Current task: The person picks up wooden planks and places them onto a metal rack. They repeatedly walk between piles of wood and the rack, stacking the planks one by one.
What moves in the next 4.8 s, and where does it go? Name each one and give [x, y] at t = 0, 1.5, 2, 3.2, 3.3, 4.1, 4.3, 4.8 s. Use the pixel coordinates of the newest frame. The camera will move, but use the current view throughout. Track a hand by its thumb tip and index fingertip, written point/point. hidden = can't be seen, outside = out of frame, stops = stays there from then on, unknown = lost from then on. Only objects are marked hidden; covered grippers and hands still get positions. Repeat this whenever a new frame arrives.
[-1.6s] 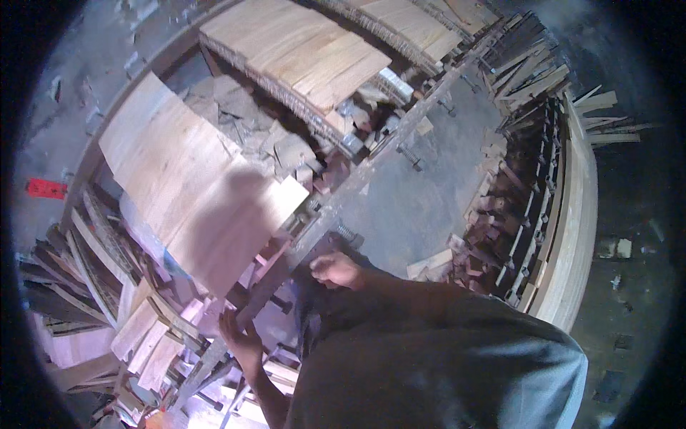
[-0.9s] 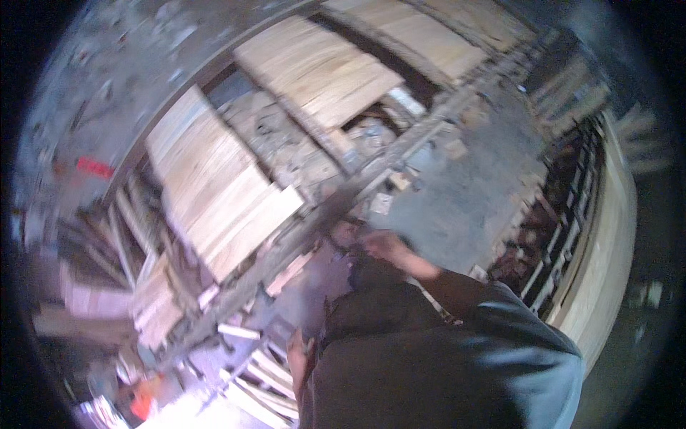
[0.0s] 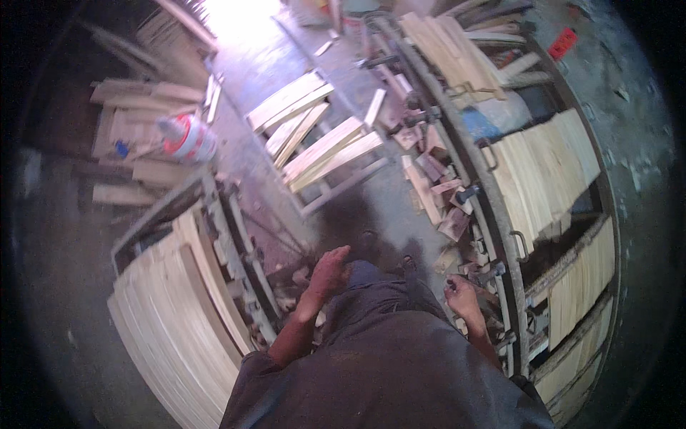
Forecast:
wide wooden plank: [323, 148] [323, 148] [328, 143] [355, 116] [364, 117] [528, 184] stops
left hand: [350, 267]/[347, 248] [348, 234]/[343, 225] [308, 181]/[304, 163] [356, 178]/[358, 178] [365, 181]/[366, 180] [506, 137]/[506, 136] [511, 142]/[512, 139] [512, 139]/[511, 139]
right hand: [446, 291]/[448, 279] [435, 248]/[432, 236] [413, 221]/[416, 213] [365, 190]/[371, 187] [371, 191]/[377, 187] [540, 233]/[545, 230] [538, 229]/[543, 229] [531, 231]/[534, 230]

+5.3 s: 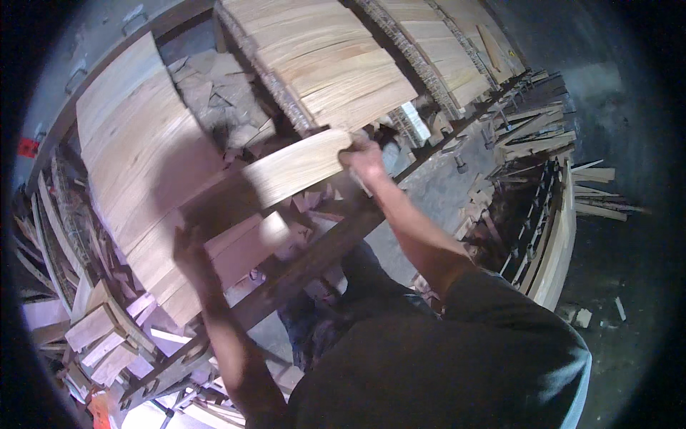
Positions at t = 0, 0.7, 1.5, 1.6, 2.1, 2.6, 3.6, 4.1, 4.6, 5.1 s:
wide wooden plank: [268, 182] [383, 134] [386, 136] [385, 136] [379, 142] [384, 136] [388, 131] stops
left hand: [199, 232]/[192, 220] [351, 169]/[337, 166] [348, 172]/[322, 163] [350, 177]/[319, 161] [344, 181]/[314, 168] [348, 178]/[322, 156] [358, 164]/[340, 142] [359, 161]/[336, 139] [363, 166]/[333, 141] [362, 167]/[331, 141]
right hand: [345, 156]/[343, 141] [410, 120]/[407, 112] [420, 117]/[415, 113] [434, 113]/[430, 107] [465, 163]/[461, 158] [350, 201]/[343, 189] [352, 192]/[346, 183] [355, 199]/[349, 191] [362, 206]/[357, 199] [349, 206]/[344, 201]

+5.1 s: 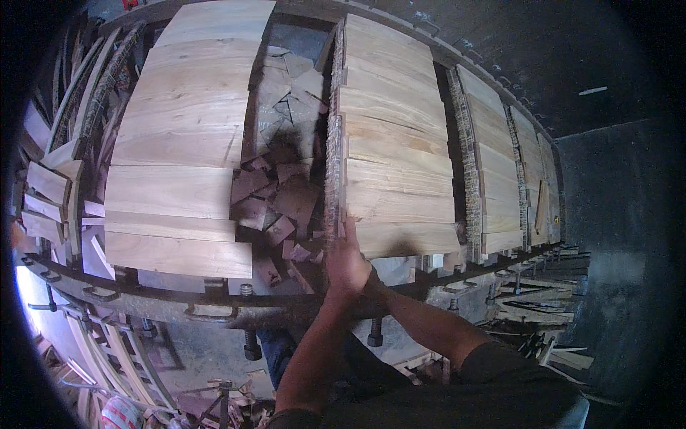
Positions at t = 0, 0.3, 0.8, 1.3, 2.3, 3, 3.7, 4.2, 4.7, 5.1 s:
left hand: [360, 257]/[347, 215] [342, 252]/[336, 222] [333, 261]/[321, 241] [348, 258]/[358, 227] [305, 342]/[301, 323] [301, 410]/[286, 398] outside outside outside outside
right hand: [326, 284]/[325, 276] [351, 290]/[346, 282] [423, 257]/[415, 253] [429, 247]/[415, 240] [418, 341]/[411, 338] [346, 365]/[337, 359] [282, 414]/[269, 409] [170, 381]/[169, 376] [141, 348]/[147, 345] [135, 352]/[136, 350]

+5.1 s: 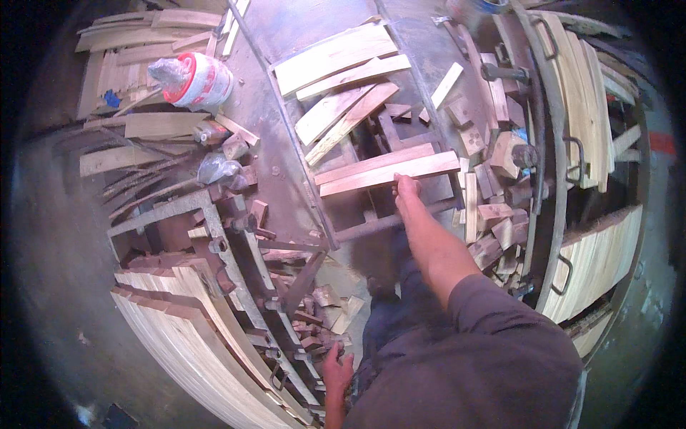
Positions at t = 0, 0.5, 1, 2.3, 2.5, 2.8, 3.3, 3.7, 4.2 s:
narrow wooden plank: [389, 173] [439, 282] [516, 421] [507, 392] [506, 395] [499, 384] [500, 391] [505, 390] [504, 397]
left hand: [352, 356]/[338, 344] [343, 349]/[332, 332] [379, 374]/[385, 364] [507, 395]/[511, 387] [512, 373]/[520, 362] [507, 359]/[509, 353] [514, 354]/[513, 349] [518, 366]/[516, 362] [522, 376]/[521, 369]
right hand: [397, 176]/[398, 177] [450, 253]/[441, 249] [493, 405]/[514, 391] [503, 387]/[507, 385] [502, 405]/[503, 403] [482, 416]/[485, 415] [491, 396]/[492, 394] [467, 417]/[468, 418] [453, 407]/[456, 403]

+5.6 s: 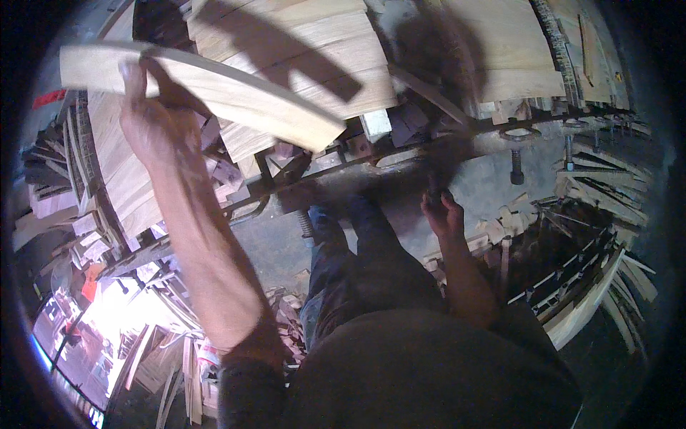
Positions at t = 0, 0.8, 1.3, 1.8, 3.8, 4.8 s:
narrow wooden plank: [204, 91] [328, 136] [338, 138] [347, 137] [317, 142] [317, 142]
left hand: [150, 63]/[158, 56] [319, 149]/[333, 114] [332, 146]/[350, 118] [331, 149]/[348, 125] [354, 222]/[349, 209] [333, 241]/[322, 236]

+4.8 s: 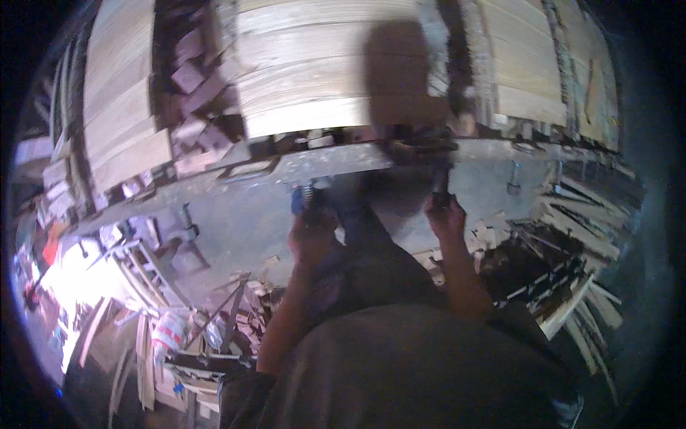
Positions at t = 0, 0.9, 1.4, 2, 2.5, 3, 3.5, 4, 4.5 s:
narrow wooden plank: [345, 114] [345, 114] [345, 114] [338, 89] [339, 83] [353, 71] [353, 90] [143, 101] [146, 309]
left hand: [330, 222]/[318, 216] [307, 210]/[318, 209] [303, 201]/[315, 202] [288, 280]/[281, 276] [330, 325]/[329, 323] [314, 316]/[309, 315] [290, 315]/[284, 313] [261, 296]/[258, 292] [186, 344]/[185, 342]
right hand: [454, 196]/[445, 193] [456, 196]/[447, 195] [453, 190]/[452, 188] [419, 91]/[419, 78] [422, 87]/[421, 51] [435, 77]/[440, 71] [454, 70]/[449, 66] [384, 36]/[372, 23] [135, 284]/[143, 270]

